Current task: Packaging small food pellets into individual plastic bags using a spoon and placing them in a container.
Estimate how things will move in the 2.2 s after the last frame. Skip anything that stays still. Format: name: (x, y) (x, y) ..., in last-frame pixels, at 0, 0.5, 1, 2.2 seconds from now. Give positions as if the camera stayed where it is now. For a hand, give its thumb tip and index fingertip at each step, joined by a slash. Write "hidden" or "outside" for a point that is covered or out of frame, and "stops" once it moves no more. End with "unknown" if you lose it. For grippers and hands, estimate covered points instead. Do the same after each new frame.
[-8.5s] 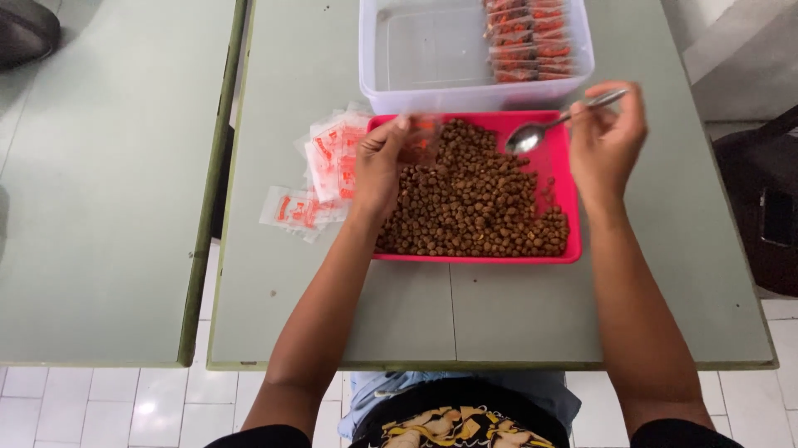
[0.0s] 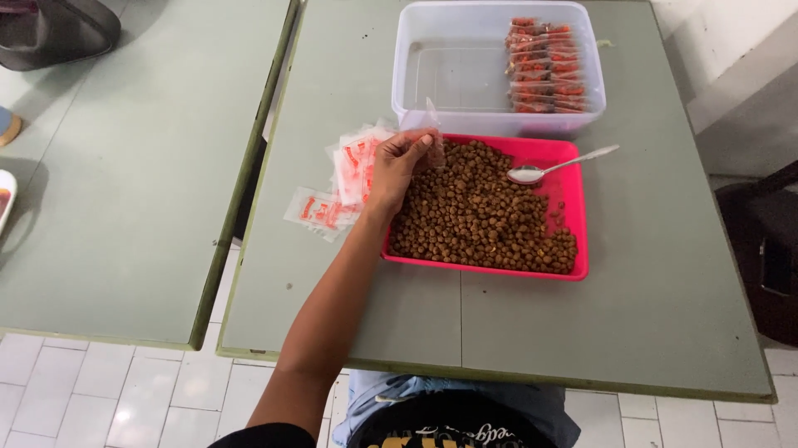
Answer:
metal spoon: (559, 165) (559, 165) (559, 165) (574, 143)

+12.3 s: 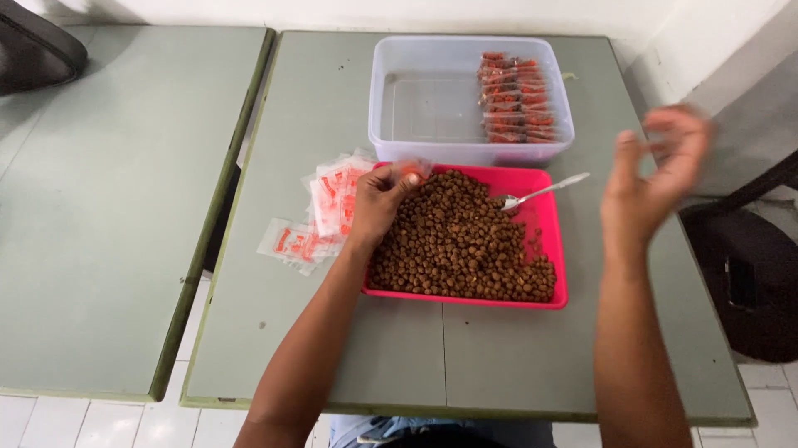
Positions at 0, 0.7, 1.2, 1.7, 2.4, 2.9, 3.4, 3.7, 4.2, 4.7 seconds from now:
metal spoon: (542, 192) (538, 187) (542, 179) (538, 183) (544, 181) (533, 186) (511, 179) (565, 156) (554, 164) (567, 163)
small clear plastic bag with red print: (410, 172) (393, 158) (419, 172) (416, 170) (436, 184) (446, 200) (438, 198) (411, 164) (412, 166) (406, 159)
left hand: (420, 177)/(423, 174) (408, 162)/(413, 161) (422, 164)/(434, 170) (410, 161)/(429, 173) (455, 214)/(446, 189) (449, 217)/(452, 195) (455, 212)/(454, 195) (430, 188)/(425, 162) (410, 166)/(410, 171) (418, 177)/(409, 147)
right hand: (631, 135)/(654, 126) (564, 168)/(560, 169) (586, 157)/(568, 170) (580, 158)/(562, 172) (600, 154)/(584, 168) (593, 161)/(574, 174) (574, 175)/(552, 176) (624, 153)/(604, 159) (604, 155)/(583, 163) (621, 152)/(599, 162)

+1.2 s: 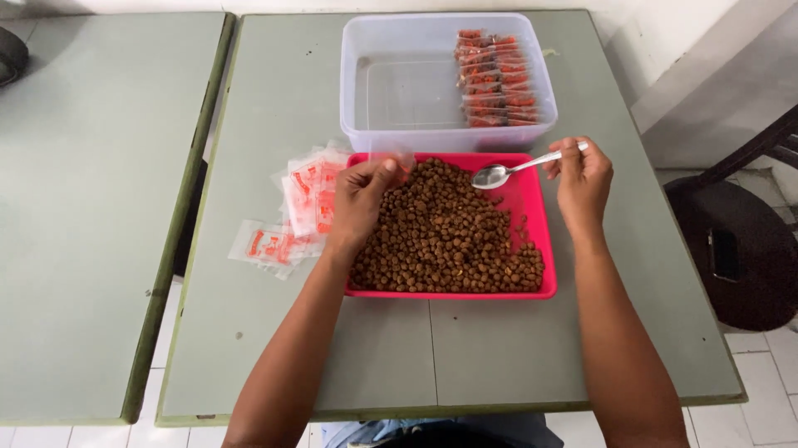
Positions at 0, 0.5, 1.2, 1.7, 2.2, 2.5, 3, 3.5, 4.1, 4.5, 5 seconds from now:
metal spoon: (525, 165) (521, 170) (528, 168) (516, 174) (493, 168) (548, 140) (536, 149) (550, 147) (551, 150) (540, 160) (518, 173)
small clear plastic bag with red print: (394, 165) (391, 164) (414, 178) (425, 194) (417, 192) (385, 158) (386, 159) (380, 152) (375, 145) (384, 157) (378, 157)
left hand: (396, 157)/(410, 163) (384, 154)/(405, 166) (436, 209)/(424, 182) (430, 212)/(431, 188) (435, 206)/(433, 188) (407, 182)/(400, 154) (384, 160)/(385, 165) (394, 170)/(383, 138) (383, 160)/(385, 138) (376, 154)/(391, 147) (370, 152)/(385, 148)
right hand: (569, 140)/(551, 154) (563, 141)/(545, 157) (584, 137)/(568, 153) (577, 145)/(558, 159) (558, 161)/(535, 163) (610, 134)/(588, 141) (588, 137)/(567, 147) (605, 133)/(583, 145) (604, 134)/(582, 145) (582, 138)/(566, 150) (548, 151)/(541, 160)

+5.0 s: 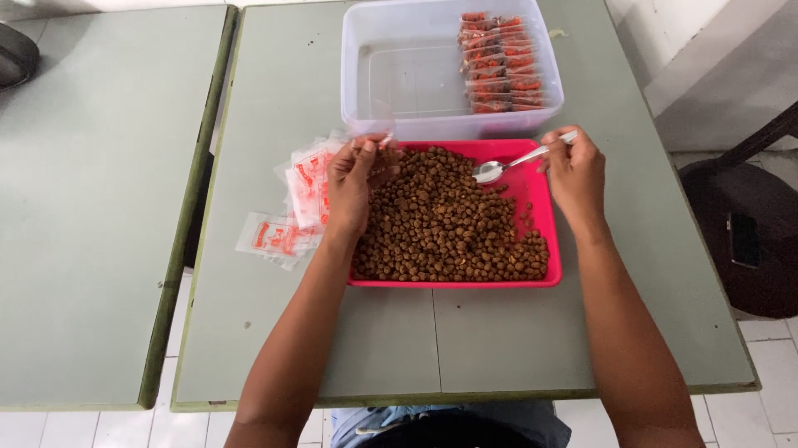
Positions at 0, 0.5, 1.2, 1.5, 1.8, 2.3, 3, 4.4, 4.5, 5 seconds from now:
metal spoon: (522, 159) (531, 156) (537, 152) (536, 158) (532, 163) (521, 162) (545, 134) (517, 156) stops
small clear plastic bag with red print: (378, 147) (379, 148) (413, 160) (419, 173) (420, 174) (422, 175) (405, 159) (348, 134) (348, 133) (368, 137)
left hand: (369, 141)/(385, 137) (383, 146)/(391, 140) (422, 165)/(414, 176) (433, 182)/(421, 161) (434, 186)/(420, 160) (434, 192)/(425, 166) (412, 166)/(408, 159) (370, 148)/(353, 123) (369, 148)/(353, 125) (389, 146)/(377, 127)
right hand: (553, 136)/(547, 145) (557, 134)/(555, 135) (571, 131)/(574, 127) (572, 135)/(577, 132) (568, 138)/(574, 134) (556, 140)/(560, 135) (584, 126)/(585, 130) (617, 131)/(627, 125) (683, 130)/(690, 138) unknown

